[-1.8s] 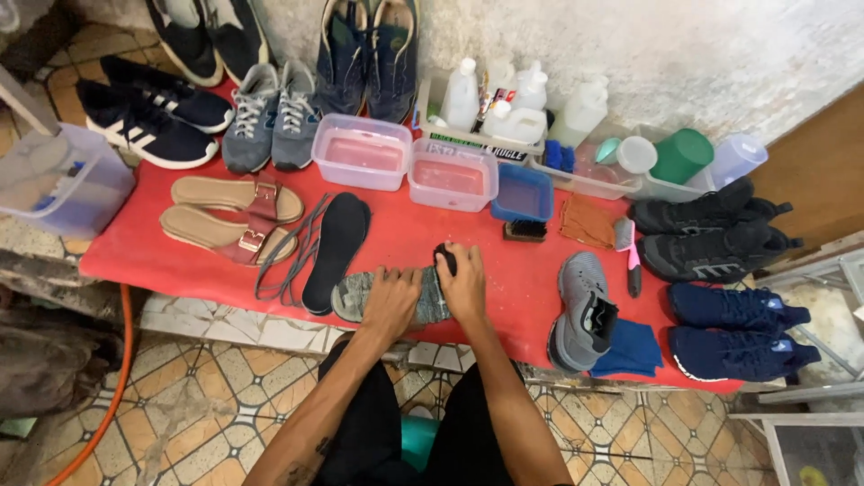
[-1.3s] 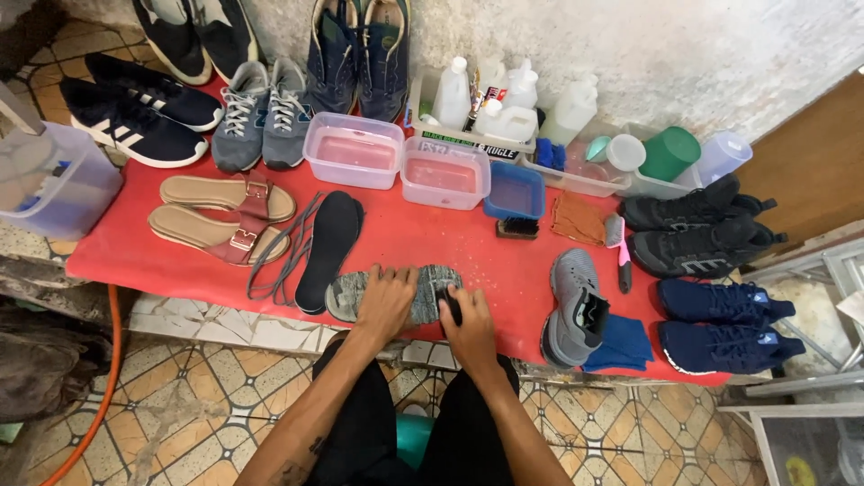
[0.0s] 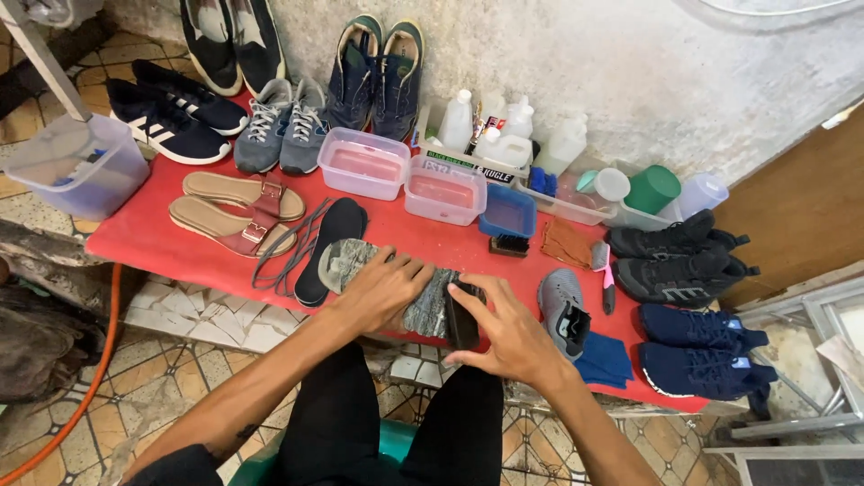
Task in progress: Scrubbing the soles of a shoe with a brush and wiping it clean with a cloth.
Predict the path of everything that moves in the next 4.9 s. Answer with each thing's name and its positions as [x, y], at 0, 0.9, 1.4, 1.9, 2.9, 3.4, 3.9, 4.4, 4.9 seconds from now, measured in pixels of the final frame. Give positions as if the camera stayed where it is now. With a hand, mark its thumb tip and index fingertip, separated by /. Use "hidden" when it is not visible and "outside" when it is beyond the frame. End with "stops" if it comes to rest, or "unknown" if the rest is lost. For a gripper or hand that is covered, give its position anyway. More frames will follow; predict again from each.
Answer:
grey sneaker with dirty treaded sole: [394, 288] [410, 287] [436, 281] [450, 306] [456, 305] [453, 304] [456, 302] [452, 290] [450, 290]
black scrubbing brush: [463, 315] [497, 284] [483, 296] [500, 300] [462, 291] [506, 277] [468, 287] [502, 266] [457, 270]
left hand: [400, 313]/[427, 266] [435, 317]/[419, 254] [454, 316]/[407, 261] [477, 324]/[426, 276] [480, 322]/[459, 287] [478, 315]/[447, 273] [470, 324]/[429, 268] [476, 305]/[447, 261] [464, 308]/[448, 278]
right hand: [448, 355]/[447, 286] [468, 303]/[500, 266] [492, 303]/[488, 280] [513, 300]/[512, 285] [421, 299]/[461, 266] [476, 280]/[515, 261] [433, 294]/[470, 271] [472, 268]/[509, 252] [420, 276]/[457, 251]

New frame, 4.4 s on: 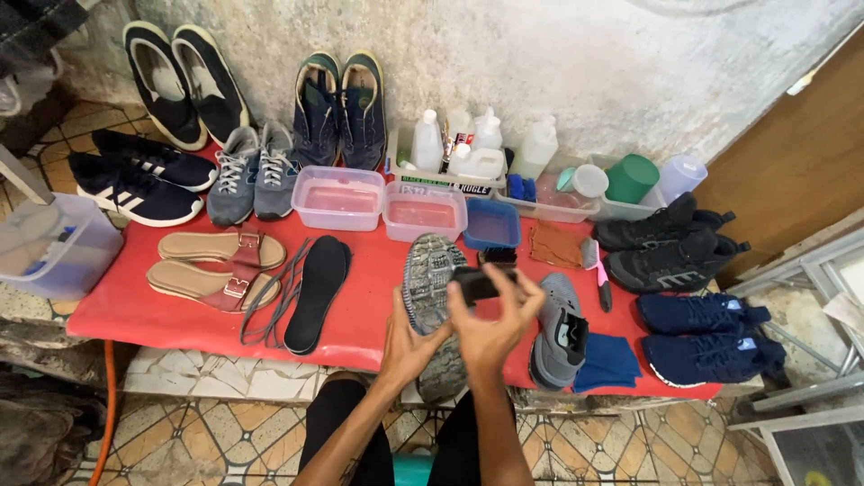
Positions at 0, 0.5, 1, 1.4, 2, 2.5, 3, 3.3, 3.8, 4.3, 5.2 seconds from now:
grey sneaker with dirty treaded sole: [436, 313] [437, 311] [431, 318] [426, 331] [429, 323] [425, 312] [424, 309] [425, 313] [428, 313] [429, 313] [420, 311]
black scrubbing brush: [482, 282] [437, 293] [449, 298] [450, 313] [476, 297] [463, 289] [435, 299] [473, 286] [457, 293] [436, 300] [439, 288]
left hand: [462, 325]/[427, 284] [453, 328]/[433, 299] [449, 332]/[418, 282] [445, 345]/[418, 300] [452, 336]/[418, 288] [446, 327]/[415, 280] [443, 330]/[413, 282] [448, 326]/[417, 280] [451, 331]/[419, 283] [446, 329]/[417, 279] [437, 320]/[406, 276]
right hand: [452, 288]/[486, 267] [401, 304]/[434, 274] [419, 308]/[452, 280] [418, 319]/[453, 294] [448, 299]/[486, 280] [430, 288]/[469, 269] [404, 301]/[439, 277] [441, 286]/[479, 270] [427, 295]/[463, 273] [401, 308]/[439, 280] [409, 296]/[444, 270]

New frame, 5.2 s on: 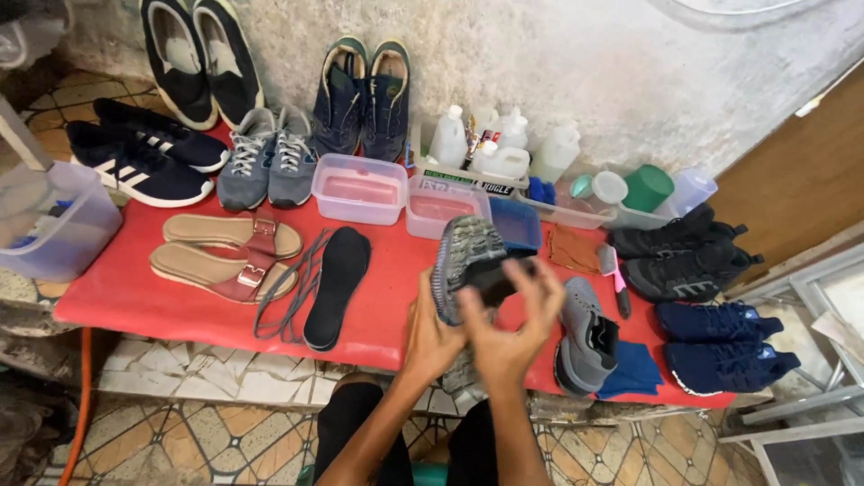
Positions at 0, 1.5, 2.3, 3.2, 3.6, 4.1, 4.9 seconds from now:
black scrubbing brush: [497, 279] [474, 295] [487, 287] [503, 276] [487, 281] [521, 267] [511, 270]
right hand: [462, 288]/[505, 261] [435, 315]/[475, 276] [448, 296]/[494, 272] [470, 288]/[512, 265] [452, 292]/[494, 267] [498, 274]/[540, 255] [481, 286]/[524, 259]

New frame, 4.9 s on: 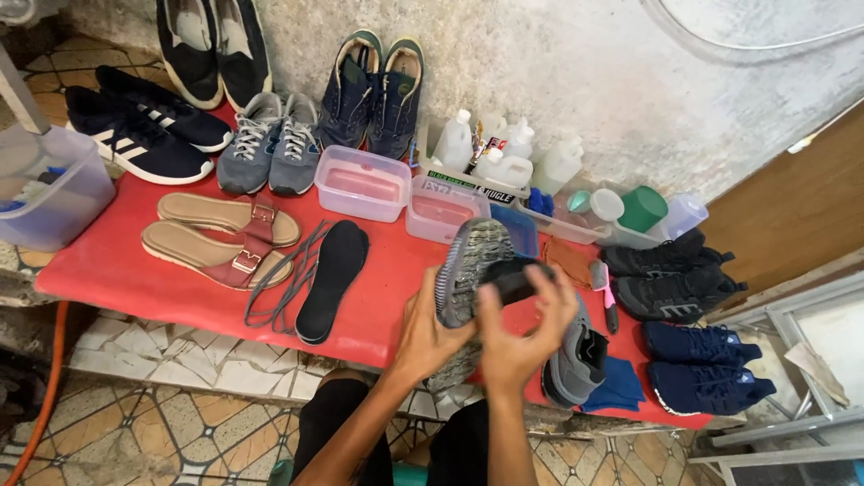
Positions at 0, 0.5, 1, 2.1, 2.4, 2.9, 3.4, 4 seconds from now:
grey sneaker with dirty treaded sole: [467, 300] [468, 303] [476, 310] [470, 310] [469, 310] [470, 313] [465, 313] [455, 314]
black scrubbing brush: [514, 279] [521, 286] [493, 298] [486, 299] [511, 290] [485, 299] [518, 289] [466, 301]
left hand: [480, 320]/[454, 267] [482, 325]/[460, 271] [475, 329]/[458, 269] [474, 329]/[460, 277] [475, 332]/[461, 284] [471, 328]/[458, 277] [478, 329]/[461, 277] [468, 332]/[440, 270]
right hand: [483, 293]/[529, 269] [491, 286]/[535, 273] [453, 303]/[504, 279] [447, 305]/[493, 281] [475, 289]/[518, 272] [445, 309]/[489, 282] [484, 288]/[525, 277] [428, 306]/[470, 282]

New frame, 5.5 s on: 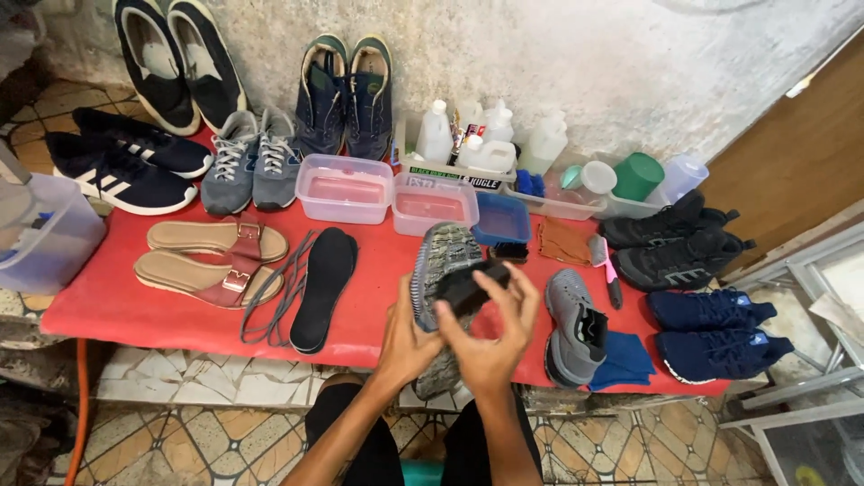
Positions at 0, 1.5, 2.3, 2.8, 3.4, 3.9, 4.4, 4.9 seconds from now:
grey sneaker with dirty treaded sole: [444, 305] [451, 315] [441, 311] [435, 314] [435, 323] [430, 326] [402, 312] [425, 311]
black scrubbing brush: [473, 286] [488, 288] [486, 289] [511, 282] [504, 288] [496, 286] [462, 280] [486, 280]
left hand: [459, 326]/[435, 274] [466, 333]/[450, 278] [459, 324]/[439, 271] [461, 325]/[434, 272] [460, 335]/[427, 282] [462, 332]/[414, 285] [433, 317]/[384, 262] [453, 320]/[410, 260]
right hand: [438, 299]/[475, 273] [452, 291]/[487, 269] [454, 307]/[486, 277] [481, 291]/[515, 267] [471, 301]/[506, 274] [464, 297]/[500, 272] [433, 291]/[466, 269] [454, 290]/[489, 269]

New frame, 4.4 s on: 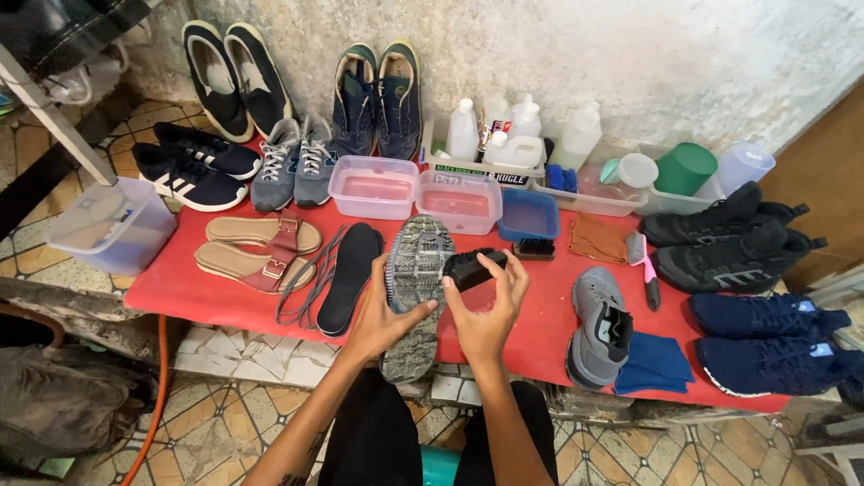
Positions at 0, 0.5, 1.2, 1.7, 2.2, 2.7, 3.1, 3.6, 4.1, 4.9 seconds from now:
grey sneaker with dirty treaded sole: [416, 296] [438, 296] [483, 308] [481, 310] stops
black scrubbing brush: [474, 267] [498, 268] [544, 285] [542, 286] [542, 286] [541, 286] [540, 288] [516, 291] [538, 282] [541, 283]
left hand: [442, 301]/[402, 249] [463, 306]/[427, 248] [505, 318]/[470, 259] stops
right hand: [445, 277]/[478, 257] [466, 277]/[501, 258] [514, 289]/[552, 272] [512, 290]/[549, 275] [513, 289]/[549, 274] [512, 290]/[550, 275] [512, 290]/[548, 275] [482, 299]/[516, 278] [506, 289]/[543, 271] [507, 287]/[546, 272]

